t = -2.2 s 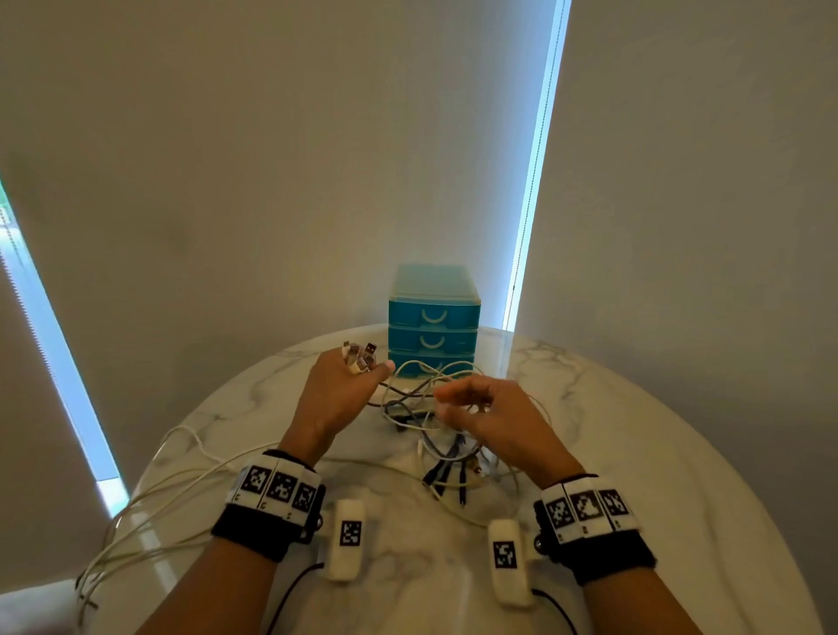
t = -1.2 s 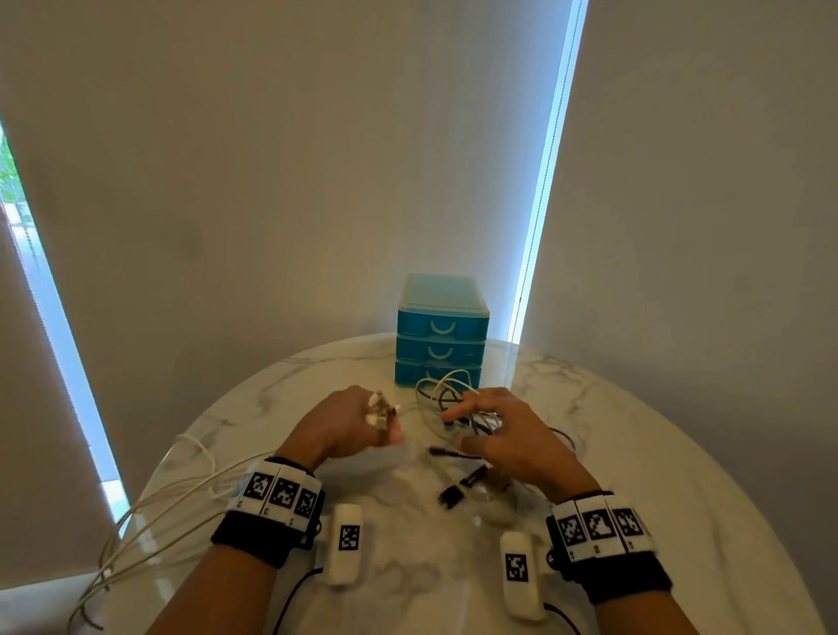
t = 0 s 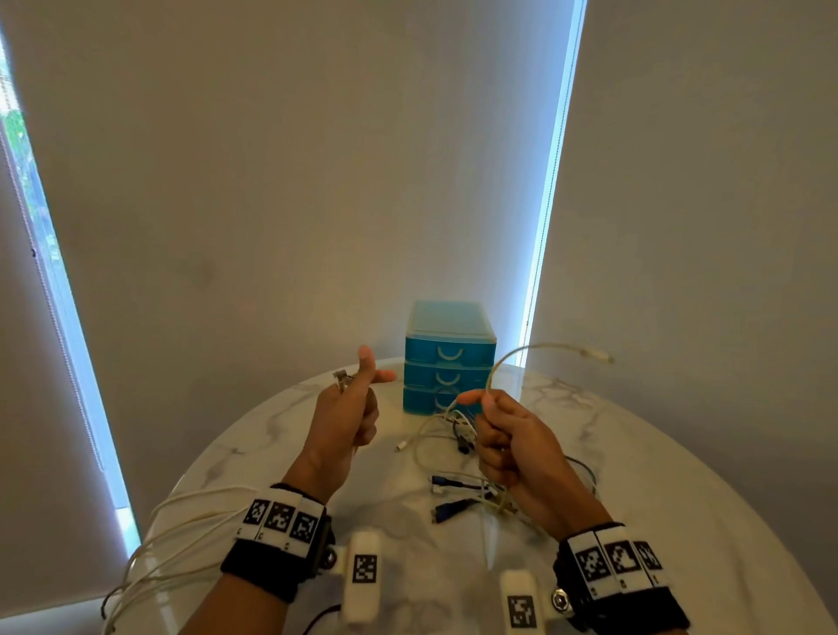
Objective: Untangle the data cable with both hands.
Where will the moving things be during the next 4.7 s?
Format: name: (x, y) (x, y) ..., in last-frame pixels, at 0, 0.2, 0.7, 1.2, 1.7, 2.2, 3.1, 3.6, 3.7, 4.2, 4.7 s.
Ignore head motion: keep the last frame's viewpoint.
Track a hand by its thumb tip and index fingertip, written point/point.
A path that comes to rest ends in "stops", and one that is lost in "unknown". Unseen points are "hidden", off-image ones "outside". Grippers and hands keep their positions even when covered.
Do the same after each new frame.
bundle of white cables: (196, 524) (197, 520) (198, 522) (207, 521) (207, 521) (193, 521) (200, 517) (198, 521) (198, 522) (212, 517) (212, 516)
white data cable: (495, 371) (436, 387) (420, 469) (429, 486) (431, 478) (409, 394) (407, 357) (403, 359) (391, 373) (484, 361) (493, 387)
dark blue multi-head cable: (469, 490) (469, 490) (469, 490) (469, 490) (469, 490) (469, 490) (512, 478) (481, 506) (481, 515) (499, 488) (477, 479)
white cable with yellow connector: (498, 498) (498, 498) (498, 498) (498, 498) (498, 498) (498, 498) (520, 496) (531, 513) (534, 517) (547, 539) (503, 506)
left hand: (362, 351)/(389, 376) (377, 345)/(411, 367) (443, 394)/(428, 439) (421, 370)/(427, 390) (433, 378)/(430, 402) (281, 346)/(314, 364) (327, 338)/(344, 357) (333, 336)/(358, 349) (331, 336)/(357, 347) (437, 406)/(440, 418) (423, 396)/(421, 383)
right hand: (490, 400)/(462, 404) (447, 433)/(424, 451) (471, 387)/(453, 382) (465, 406)/(443, 403) (425, 425)/(433, 422) (505, 394)/(494, 383) (570, 417)/(560, 407) (437, 448)/(438, 418) (433, 464)/(428, 439) (512, 398)/(514, 394) (539, 377)/(541, 370)

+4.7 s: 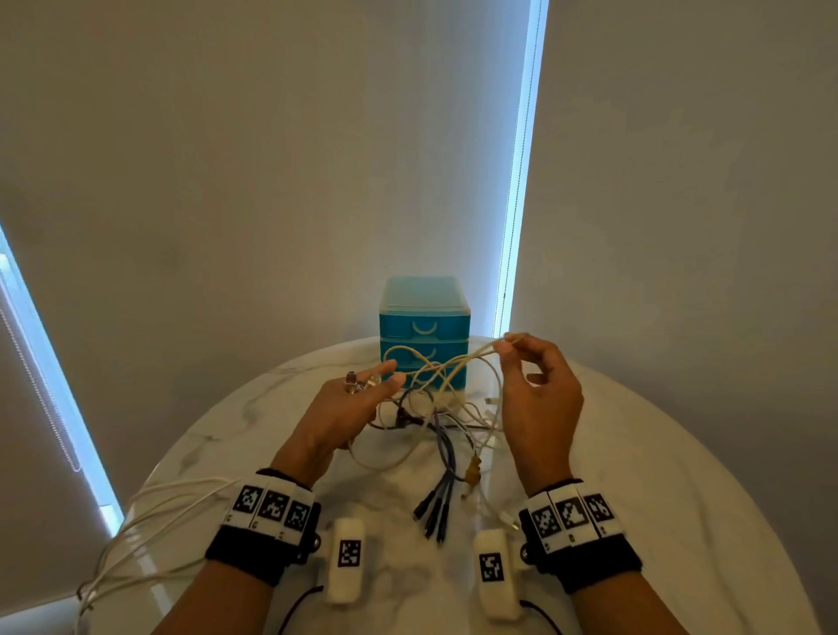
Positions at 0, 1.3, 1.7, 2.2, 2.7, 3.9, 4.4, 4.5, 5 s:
bundle of white cables: (183, 503) (185, 496) (177, 495) (175, 498) (170, 500) (164, 507) (151, 512) (154, 509) (165, 498)
white data cable: (465, 356) (418, 348) (468, 391) (399, 391) (387, 365) (325, 410) (332, 398) (338, 400) (363, 445)
dark blue multi-head cable: (445, 445) (337, 443) stops
white cable with yellow connector: (473, 469) (410, 472) stops
left hand: (395, 369)/(394, 357) (362, 338)/(366, 338) (403, 397)/(410, 399) (376, 345)/(397, 363) (326, 321)/(347, 328) (293, 324)/(311, 328) (280, 331)/(294, 338) (289, 330)/(302, 339) (342, 323)/(360, 345)
right hand: (509, 344)/(511, 337) (464, 406)/(449, 388) (524, 348)/(497, 339) (413, 410)/(396, 415) (443, 398)/(436, 384) (324, 493)/(341, 463) (464, 377)/(449, 368) (493, 355)/(511, 331) (446, 398)/(453, 427)

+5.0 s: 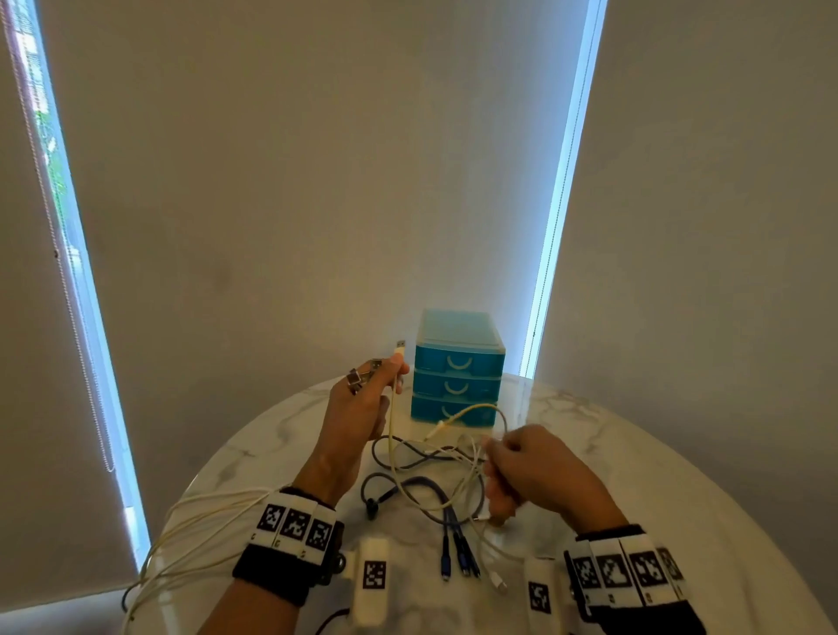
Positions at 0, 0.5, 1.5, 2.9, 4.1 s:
bundle of white cables: (216, 512) (187, 523) (188, 523) (221, 517) (201, 518)
white data cable: (399, 478) (404, 376) (381, 374) (484, 369) (501, 397)
left hand: (390, 356)/(405, 378) (289, 337)/(308, 356) (315, 324)/(339, 328) (399, 351)/(405, 360) (312, 328)/(340, 359)
right hand: (483, 438)/(487, 468) (476, 354)/(479, 361) (455, 445)/(466, 422) (439, 428)/(434, 381) (598, 326)/(587, 318)

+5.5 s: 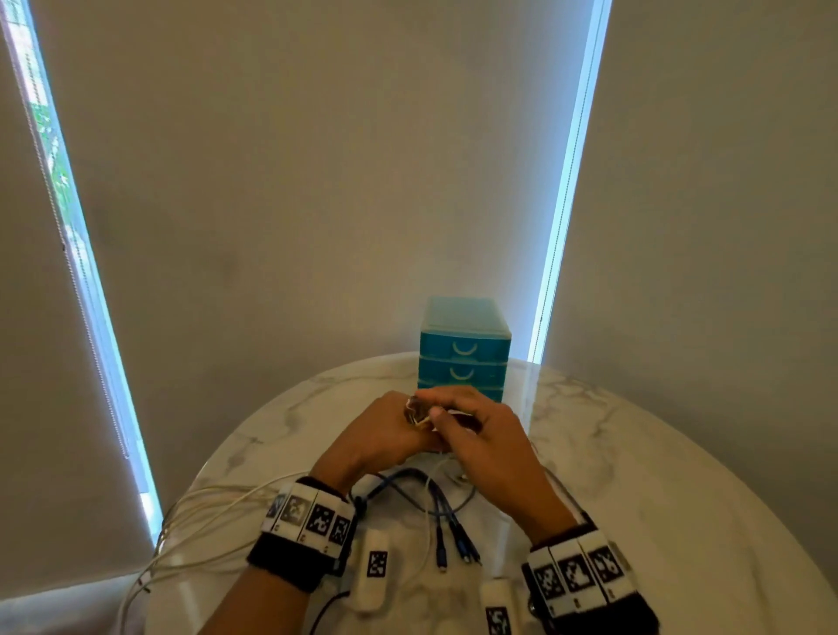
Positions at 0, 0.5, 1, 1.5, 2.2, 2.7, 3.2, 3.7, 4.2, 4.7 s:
bundle of white cables: (216, 511) (227, 509) (232, 510) (227, 511) (234, 515) (232, 506) (229, 512) (228, 513) (224, 518) (235, 508)
white data cable: (448, 414) (432, 426) (456, 427) (402, 430) (422, 421) hidden hidden hidden hidden hidden
dark blue multi-head cable: (419, 477) (419, 477) (419, 477) (419, 477) (419, 477) (419, 477) (466, 439) (435, 443) (456, 451) (449, 437)
white cable with yellow connector: (427, 524) (427, 524) (427, 524) (427, 524) (427, 524) (427, 524) (503, 443) (500, 443) (507, 429) (565, 446)
left hand: (459, 430)/(457, 427) (462, 445)/(467, 419) (459, 399)/(447, 400) (418, 352)/(428, 371) (442, 352)/(453, 371) (390, 321)/(397, 352) (455, 390)/(445, 394) (427, 365)/(431, 379) (451, 396)/(461, 417) (403, 378)/(410, 388)
right hand: (440, 407)/(423, 389) (441, 418)/(448, 406) (470, 416)/(470, 390) (405, 443)/(387, 448) (411, 433)/(398, 435) (399, 499)/(404, 462) (510, 444)/(527, 404) (481, 467)/(488, 452) (558, 421)/(545, 397) (591, 486)/(584, 468)

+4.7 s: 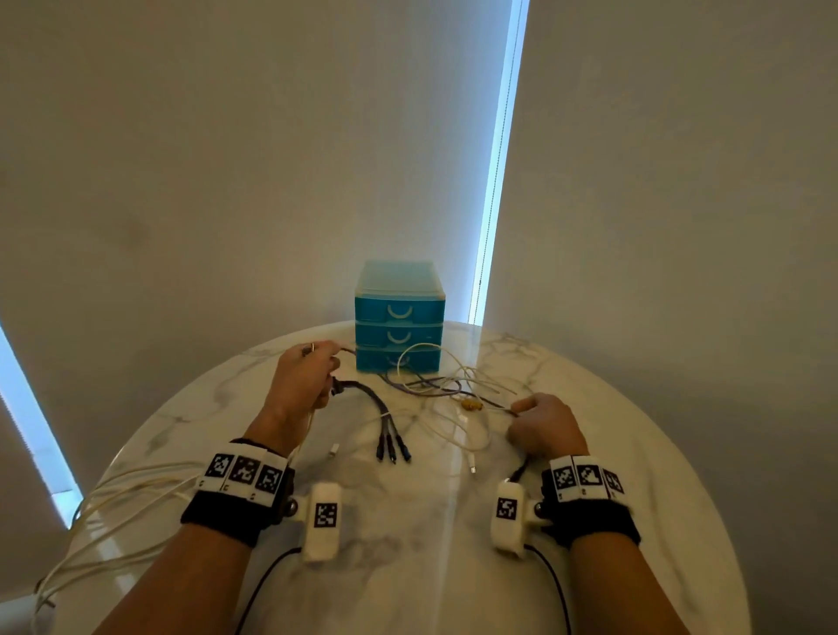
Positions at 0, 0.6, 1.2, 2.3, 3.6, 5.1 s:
bundle of white cables: (151, 488) (152, 493) (161, 494) (140, 497) (137, 503) (138, 490)
dark blue multi-head cable: (380, 397) (445, 392) (443, 403) (392, 438) (388, 430) (446, 414)
white cable with yellow connector: (469, 402) (469, 402) (472, 399) (381, 386) (376, 359) (444, 385)
left hand: (333, 343)/(341, 352) (423, 391)/(437, 383) (443, 439)/(440, 401) (353, 360)/(364, 373) (353, 357)/(356, 369) (330, 337)/(331, 321)
right hand: (517, 430)/(512, 416) (512, 335)/(492, 317) (481, 304)/(477, 282) (432, 384)/(462, 386) (371, 389)/(411, 372) (460, 367)/(470, 372)

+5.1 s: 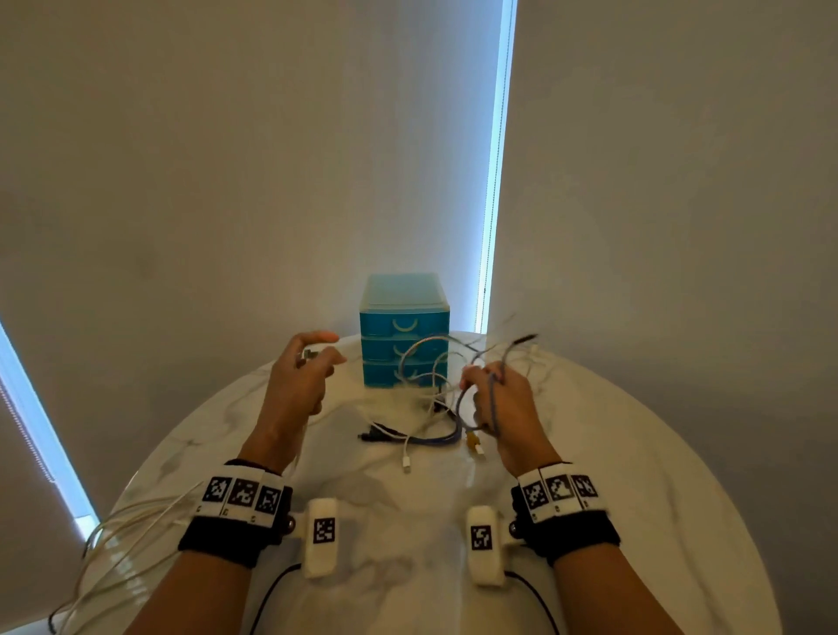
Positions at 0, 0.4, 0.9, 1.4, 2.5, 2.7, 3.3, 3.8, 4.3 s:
dark blue multi-head cable: (454, 429) (443, 440) (419, 422) (427, 445) (453, 383) (449, 387) (405, 376) (373, 359) (378, 374)
white cable with yellow connector: (452, 399) (425, 425) (396, 454) (396, 462) (393, 478) (393, 478) (393, 478) (367, 472) (370, 487)
left hand: (336, 355)/(336, 339) (404, 381)/(409, 383) (371, 362)/(369, 375) (399, 398)/(398, 395) (345, 361)/(349, 349) (397, 360)/(401, 337) (428, 399)/(429, 378) (326, 319)/(337, 316) (341, 325)/(347, 315)
right hand: (467, 379)/(477, 384) (447, 359)/(467, 377) (496, 368)/(509, 395) (428, 400)/(425, 387) (512, 340)/(506, 349) (466, 339)/(466, 353) (460, 347)/(438, 329) (415, 400)/(422, 405) (391, 411)/(430, 419)

